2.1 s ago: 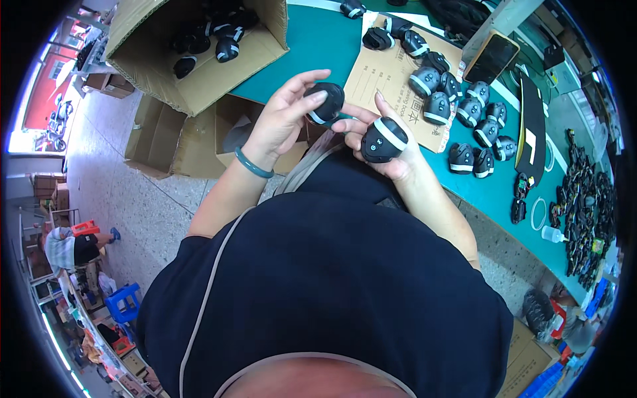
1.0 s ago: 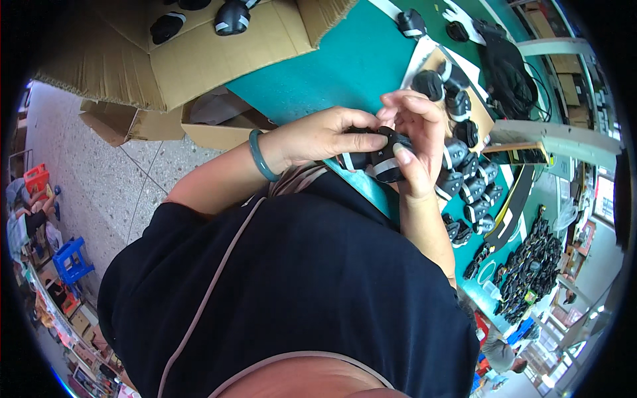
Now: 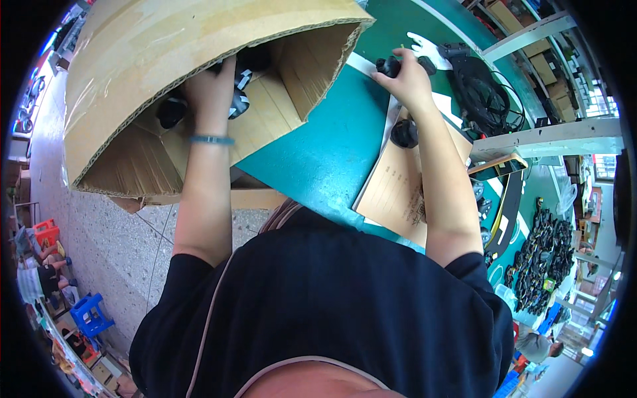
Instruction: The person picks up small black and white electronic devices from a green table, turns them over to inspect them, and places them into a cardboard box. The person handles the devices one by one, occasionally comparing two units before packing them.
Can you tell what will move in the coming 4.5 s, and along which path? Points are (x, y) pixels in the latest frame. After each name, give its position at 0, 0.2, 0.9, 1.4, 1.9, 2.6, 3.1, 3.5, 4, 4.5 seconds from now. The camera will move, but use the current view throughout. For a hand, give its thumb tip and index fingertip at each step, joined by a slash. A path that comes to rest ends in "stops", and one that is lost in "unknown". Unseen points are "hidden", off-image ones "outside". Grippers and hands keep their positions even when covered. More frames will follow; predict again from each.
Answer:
black device with white band: (389, 68) (389, 121) (339, 157) (350, 155) (255, 110) hidden hidden hidden hidden hidden
black device with white band: (405, 133) (404, 132) (400, 130) (390, 163) (291, 130) (271, 84) stops
black device with white band: (427, 115) (427, 115) (427, 115) (427, 115) (427, 115) (437, 103) (389, 143) (358, 168) (342, 159) (337, 155)
black device with white band: (436, 138) (436, 138) (436, 138) (436, 138) (436, 138) (436, 138) (436, 138) (436, 138) (431, 134) (351, 167)
left hand: (228, 51)/(208, 40) (297, 123)/(297, 99) (346, 150)/(353, 138) (361, 151)/(369, 137) (259, 104)/(258, 85) (304, 153)/(300, 118) (266, 61)/(258, 56) (364, 183)/(372, 142) (342, 149)/(349, 143) (348, 168)/(348, 144)
right hand: (372, 74)/(394, 54) (419, 117)/(376, 95) (394, 141)/(415, 117) (415, 153)/(384, 146) (284, 131)/(289, 122) (425, 107)/(442, 90) (412, 130)/(380, 125) (366, 165)/(367, 159) (418, 145)/(435, 120) (343, 185)/(351, 146)

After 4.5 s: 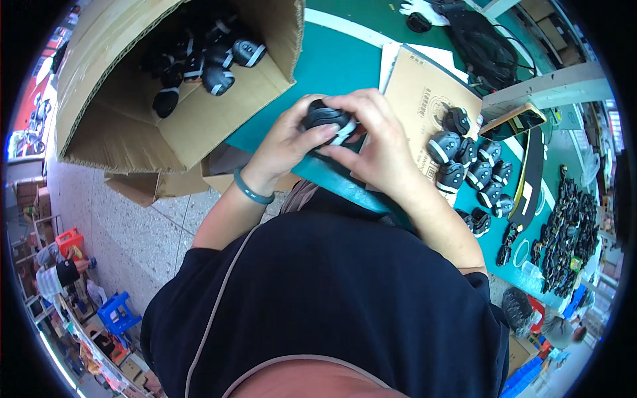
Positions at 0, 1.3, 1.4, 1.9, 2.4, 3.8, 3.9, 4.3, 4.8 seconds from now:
black device with white band: (338, 127) (412, 135) (397, 160) (347, 151) hidden hidden hidden hidden hidden
black device with white band: (443, 146) (443, 146) (443, 146) (450, 148) (428, 155) (385, 146) (389, 150) (397, 171) (408, 187)
black device with white band: (466, 151) (466, 151) (466, 151) hidden hidden (459, 151) (452, 158) (423, 179) (429, 191)
left hand: (337, 129)/(337, 106) (396, 132)/(407, 118) (395, 153)/(405, 134) (338, 142)/(339, 125) (211, 18)/(204, 19) (371, 135)/(378, 118) (375, 140)/(381, 118) (379, 168)/(386, 136) (385, 193)/(393, 142)
right hand: (333, 148)/(331, 102) (430, 120)/(395, 123) (416, 132)/(386, 138) (440, 147)/(466, 129) (423, 163)/(439, 138) (460, 158)/(467, 129) (466, 161)/(463, 138) (431, 184)/(430, 149) (433, 210)/(438, 152)

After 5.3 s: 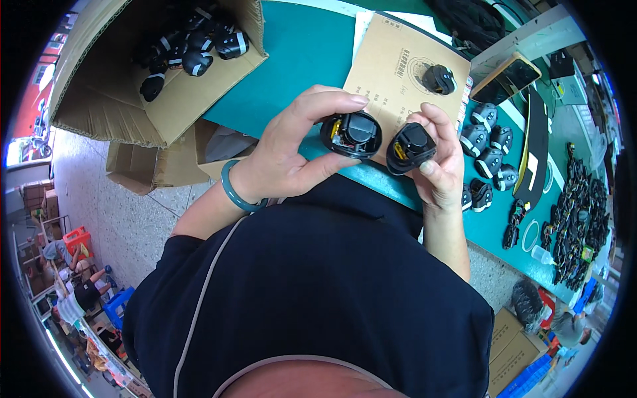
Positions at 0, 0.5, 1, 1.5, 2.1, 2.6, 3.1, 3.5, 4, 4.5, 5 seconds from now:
black device with white band: (439, 80) (439, 80) (439, 80) (439, 80) (417, 79) (364, 107) (348, 110) (352, 121) (353, 130) (324, 135) hidden
black device with white band: (351, 134) (345, 131) (330, 114) hidden hidden hidden hidden hidden hidden hidden hidden
black device with white band: (411, 148) (408, 144) (370, 114) hidden hidden hidden hidden hidden hidden hidden hidden
black device with white band: (438, 139) (438, 139) (438, 139) (438, 139) (438, 139) (430, 144) (404, 136) (403, 133) (406, 149) (346, 130) hidden
left hand: (352, 160)/(357, 102) (351, 156)/(349, 88) (348, 117)/(356, 86) (169, 9)/(157, 14) (335, 84)/(334, 42) (363, 115)/(375, 86) (352, 101)/(366, 92) (356, 118)/(368, 100) (362, 149)/(376, 95) (344, 149)/(354, 120) (141, 15)/(145, 15)
right hand: (418, 168)/(420, 104) (416, 162)/(420, 107) (379, 113)/(391, 93) (379, 96)/(400, 57) (413, 76)/(420, 69) (424, 150)/(442, 127) (409, 131)/(403, 115) (407, 138)/(416, 107) (396, 170)/(436, 125) (339, 144)/(359, 102) (466, 185)/(489, 158)

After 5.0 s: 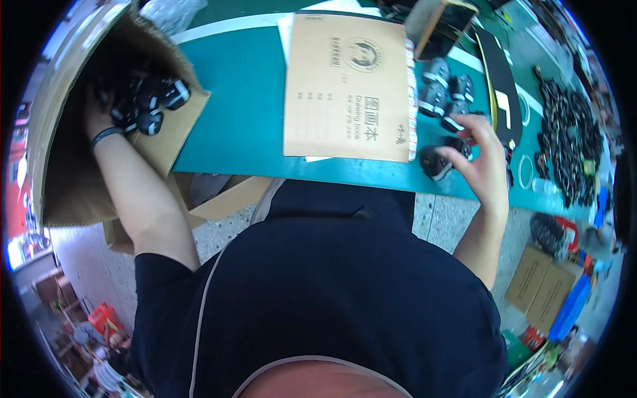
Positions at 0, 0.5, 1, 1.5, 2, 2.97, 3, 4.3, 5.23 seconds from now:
black device with white band: (435, 161) (418, 133) (310, 116) (320, 127) (317, 141) hidden hidden hidden hidden
black device with white band: (459, 150) (458, 153) (457, 156) (409, 144) (382, 154) (220, 104) (215, 102) (191, 122) hidden
left hand: (89, 87)/(93, 84) (286, 104)/(286, 73) (297, 90)/(332, 102) (318, 115)/(332, 102) (319, 137)/(332, 118) (208, 108)/(223, 86) (198, 107)/(211, 86) (173, 108)/(191, 94) (211, 95)/(213, 78)
right hand: (441, 152)/(456, 118) (409, 154)/(431, 111) (461, 161)/(474, 151) (406, 151)/(405, 120) (383, 168)/(384, 126) (236, 120)/(225, 83) (225, 118)/(213, 83) (206, 152)/(185, 101) (425, 121)/(446, 92)

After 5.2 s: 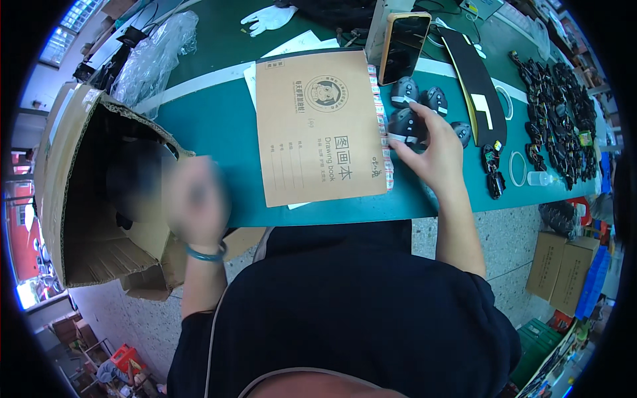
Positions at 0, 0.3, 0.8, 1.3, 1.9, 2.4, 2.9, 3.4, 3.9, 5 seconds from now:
black device with white band: (404, 126) (306, 188) (275, 184) (277, 185) (280, 192) (281, 198) (279, 194) (273, 192) (275, 199) (229, 177)
black device with white band: (404, 93) (401, 92) (406, 101) (385, 125) (349, 177) (338, 187) (333, 187) (328, 177) (327, 177) (253, 173)
left hand: (188, 167)/(186, 152) (301, 168)/(313, 154) (270, 173)/(276, 154) (279, 179)/(286, 158) (282, 187)/(286, 158) (289, 206)/(270, 152) (290, 205)/(266, 153) (287, 205)/(264, 153) (292, 210)/(268, 160) (272, 190)/(241, 153)
right hand: (395, 142)/(411, 106) (396, 96)/(412, 75) (399, 105)/(411, 101) (388, 124)/(404, 116) (349, 191)/(365, 155) (341, 205)/(350, 174) (332, 208)/(334, 155) (327, 195)/(329, 152) (328, 194)/(333, 148) (247, 187)/(239, 132)

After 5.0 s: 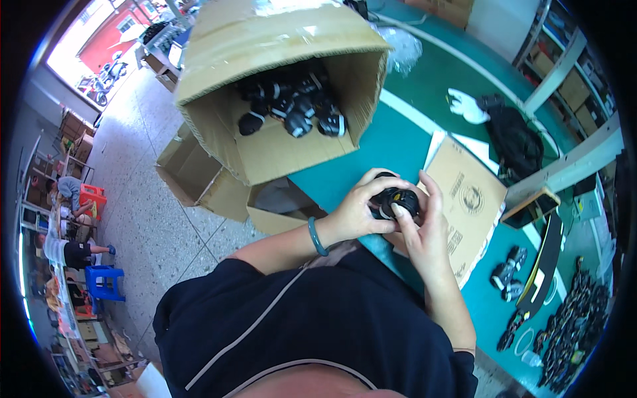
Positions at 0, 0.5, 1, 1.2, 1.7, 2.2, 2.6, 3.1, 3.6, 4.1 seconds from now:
black device with white band: (502, 276) (502, 276) (500, 275) (501, 272) (430, 233) (427, 223) (421, 230) (415, 221) (400, 208) (402, 218)
black device with white band: (517, 257) (517, 257) (517, 257) (517, 257) (514, 253) (471, 256) (453, 256) (443, 252) (431, 239) (429, 242)
left hand: (398, 227)/(405, 185) (269, 55)/(272, 52) (246, 49)/(244, 45) (346, 120)/(347, 106) (436, 224)/(440, 219) (428, 212)/(437, 210) (420, 231)/(433, 219) (419, 225)/(430, 210) (404, 220)/(415, 195) (403, 231)/(417, 208)
right hand: (395, 211)/(422, 173) (402, 201)/(421, 165) (490, 278)/(515, 270) (483, 276)/(511, 267) (513, 249)/(531, 246) (474, 259)/(479, 242) (450, 264)/(462, 245) (438, 264)/(452, 240) (427, 250)/(440, 228) (421, 255)/(437, 231)

